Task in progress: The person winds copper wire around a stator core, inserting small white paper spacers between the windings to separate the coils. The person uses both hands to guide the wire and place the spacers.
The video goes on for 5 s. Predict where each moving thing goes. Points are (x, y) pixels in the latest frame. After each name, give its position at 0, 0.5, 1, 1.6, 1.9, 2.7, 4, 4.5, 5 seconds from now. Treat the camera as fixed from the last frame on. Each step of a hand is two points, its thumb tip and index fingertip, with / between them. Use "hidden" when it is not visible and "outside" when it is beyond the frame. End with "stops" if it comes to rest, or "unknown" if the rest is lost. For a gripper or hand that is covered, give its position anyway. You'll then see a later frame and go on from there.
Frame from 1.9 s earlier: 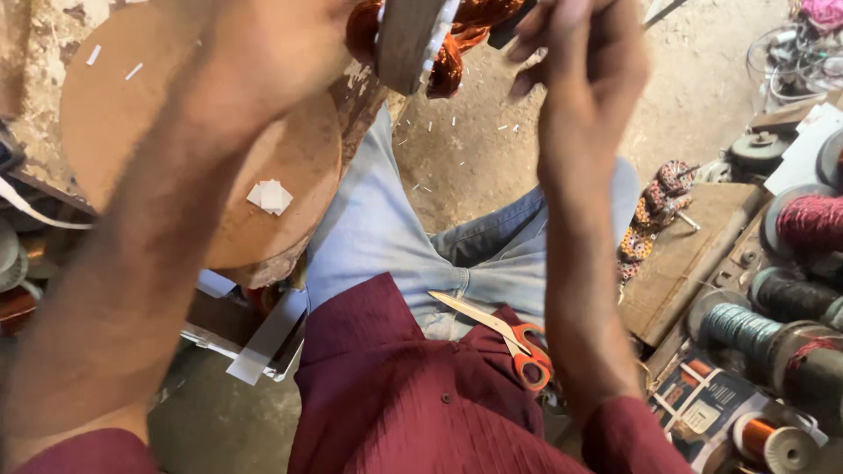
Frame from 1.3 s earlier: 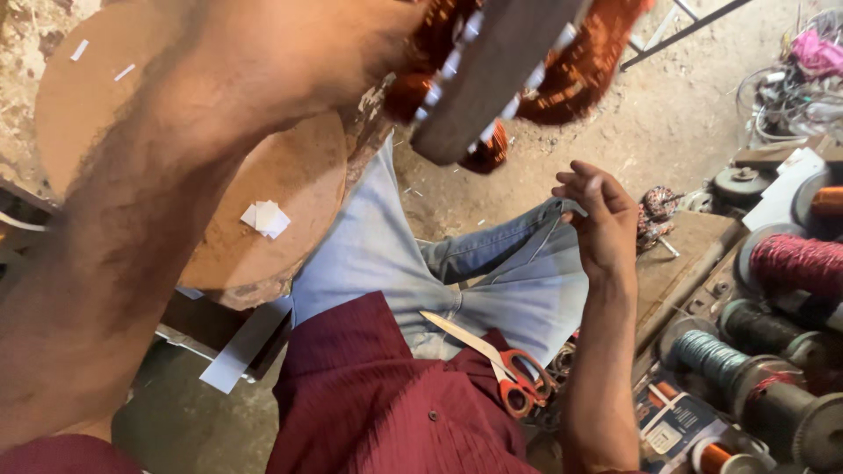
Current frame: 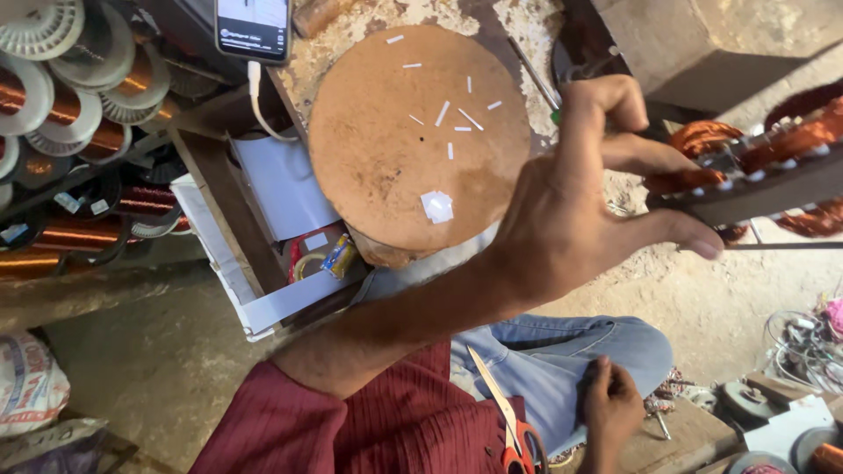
stator core with copper windings: (764, 184) (793, 144) (488, 231) (379, 192) (406, 161) (439, 165) (434, 161) (428, 151) (429, 156)
small stack of white paper pieces: (437, 207) (437, 207) (452, 193) (471, 175) (483, 146) stops
left hand: (707, 250)/(628, 133) (787, 203)/(729, 47) (497, 264)/(447, 158) (376, 211)/(330, 190) (406, 186)/(376, 146) (398, 222)/(375, 148) (387, 206)/(383, 153) (388, 208)/(377, 153) (385, 210)/(373, 166)
right hand: (608, 362)/(606, 364) (606, 357)/(609, 366) (602, 339)/(596, 345) (461, 199)/(457, 181) (502, 201)/(483, 193) (432, 244)/(455, 209) (471, 215)/(492, 186) (456, 249)/(463, 239) (644, 363)/(656, 352)

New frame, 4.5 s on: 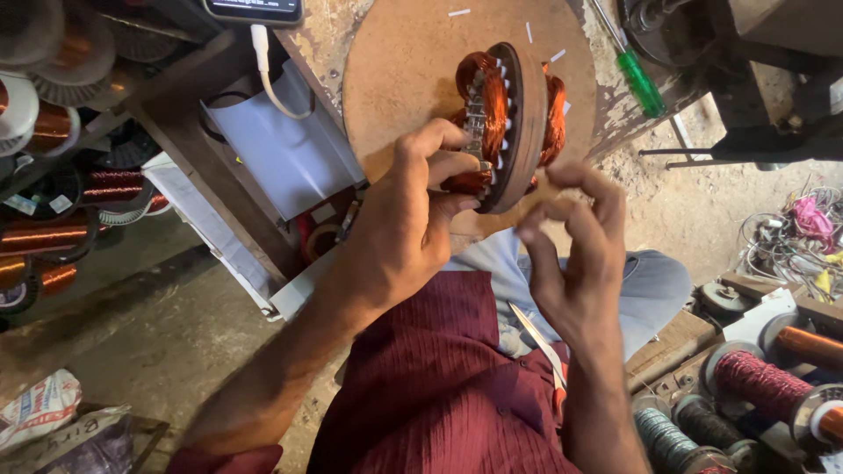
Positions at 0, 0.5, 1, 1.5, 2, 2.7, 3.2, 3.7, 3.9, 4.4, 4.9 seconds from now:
stator core with copper windings: (511, 126) (513, 133) (523, 149) (519, 143) (519, 167) (517, 142) (517, 162) (513, 159) (514, 161) (513, 120) (520, 138)
left hand: (457, 194)/(454, 135) (454, 197)/(449, 151) (476, 202)/(444, 151) (472, 202)/(450, 108) (484, 242)/(450, 196) (493, 243)/(411, 178) (494, 253)/(421, 206) (486, 234)/(410, 217) (487, 236)/(416, 235) (484, 214)/(423, 187) (476, 201)/(439, 165)
right hand: (524, 228)/(535, 218) (668, 301)/(682, 290) (484, 233)/(558, 158) (516, 228)/(540, 177) (519, 228)/(532, 208) (509, 226)/(526, 199) (512, 229)/(524, 214) (479, 247)/(514, 213) (484, 238)/(518, 216) (508, 214)/(540, 180) (522, 209)/(540, 193)

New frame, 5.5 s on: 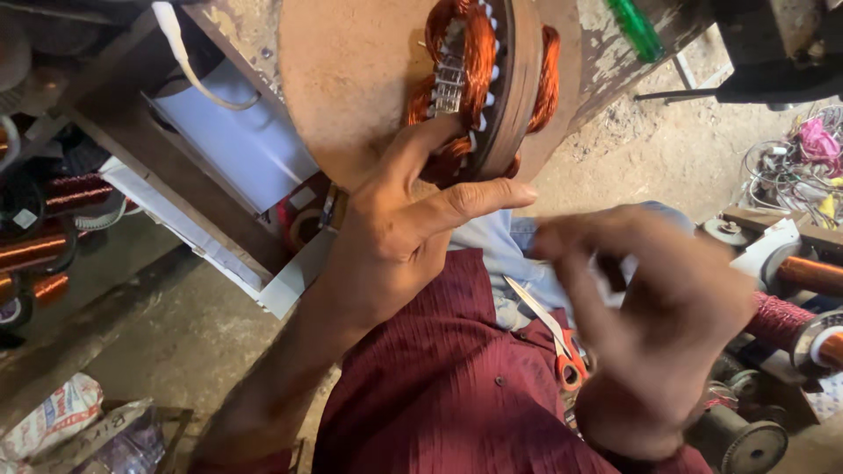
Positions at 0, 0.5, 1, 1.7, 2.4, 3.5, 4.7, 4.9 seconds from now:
stator core with copper windings: (494, 82) (466, 85) (457, 82) (493, 103) (481, 97) (470, 80) (486, 88) (476, 83)
left hand: (462, 193)/(521, 184) (459, 197)/(500, 179) (458, 198)/(490, 174) (469, 205)/(520, 191) (469, 198)/(509, 184) (455, 192)/(496, 172) stops
right hand: (561, 219)/(562, 205) (529, 152)/(534, 143) (526, 188)/(530, 179) (525, 233)/(523, 208) (509, 232)/(505, 211) (519, 231)/(520, 212) (535, 169)/(556, 162) (558, 169)/(560, 153)

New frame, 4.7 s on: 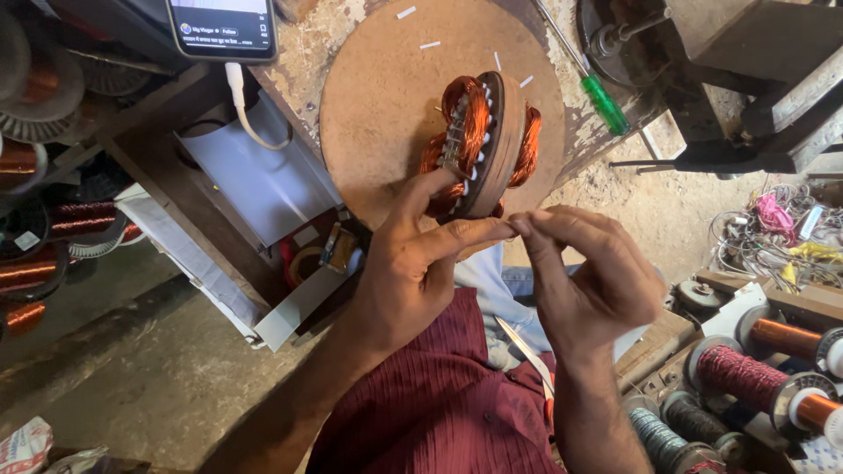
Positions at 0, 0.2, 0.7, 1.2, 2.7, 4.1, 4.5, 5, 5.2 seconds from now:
stator core with copper windings: (487, 145) (480, 140) (483, 140) (487, 144) (461, 179) (479, 162) (483, 171) (422, 239) (425, 249)
left hand: (458, 233)/(505, 215) (454, 233)/(502, 217) (457, 231)/(501, 215) (479, 244)/(497, 220) (427, 274)/(429, 255) (475, 228)/(403, 186) (485, 230)/(425, 165) (421, 229)/(362, 181) (427, 237)/(359, 188)
right hand: (529, 215)/(549, 210) (549, 215)/(550, 202) (501, 233)/(523, 205) (498, 235)/(511, 211) (447, 241)/(513, 220) (483, 256)/(510, 249) (497, 249)/(512, 251) (704, 188)/(760, 168) (690, 166)/(749, 132)

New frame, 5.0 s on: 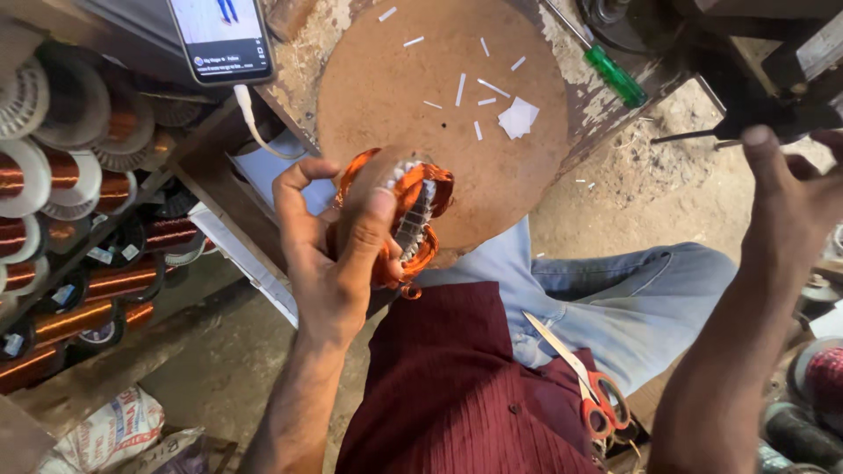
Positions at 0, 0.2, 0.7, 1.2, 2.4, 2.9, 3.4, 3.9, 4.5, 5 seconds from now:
stator core with copper windings: (393, 217) (392, 225) (613, 256) outside outside outside outside outside outside outside
left hand: (386, 207)/(337, 169) (386, 213)/(327, 174) (621, 263)/(607, 188) outside outside outside outside outside outside outside/(834, 30)
right hand: (740, 147)/(818, 116) (719, 124)/(798, 76) (692, 145)/(750, 105) (717, 184)/(836, 156) unknown

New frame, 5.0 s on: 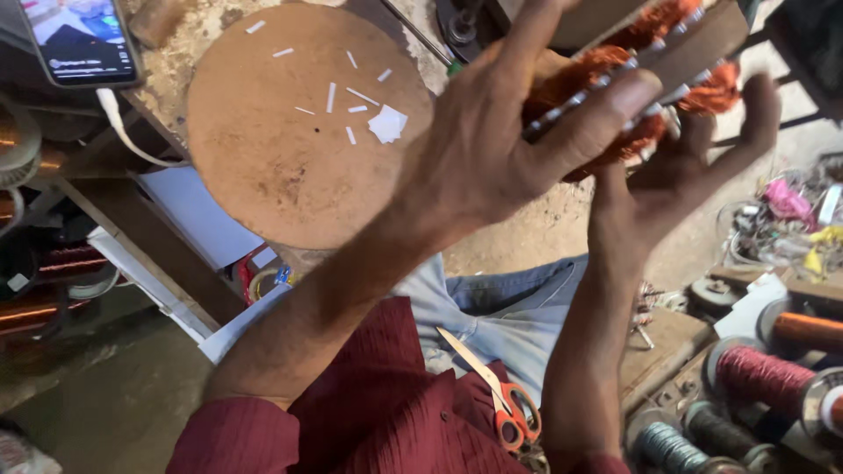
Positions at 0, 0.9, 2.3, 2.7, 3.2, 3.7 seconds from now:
stator core with copper windings: (639, 79) (614, 73) (578, 81) (591, 66) (591, 27) (587, 56)
green-handled screwdriver: (445, 62) (488, 169) (674, 104) (652, 147) (588, 195) (584, 201)
left hand: (610, 117)/outside (445, 193)/(399, 153) (602, 80)/(601, 61) (615, 80)/(584, 60) (586, 79)/(557, 6) (578, 94)/(544, 43)
right hand: (624, 133)/(722, 110) (504, 195)/(515, 155) (662, 170)/(653, 166) (634, 180)/(646, 145) (590, 207)/(601, 172) (579, 213)/(589, 182)

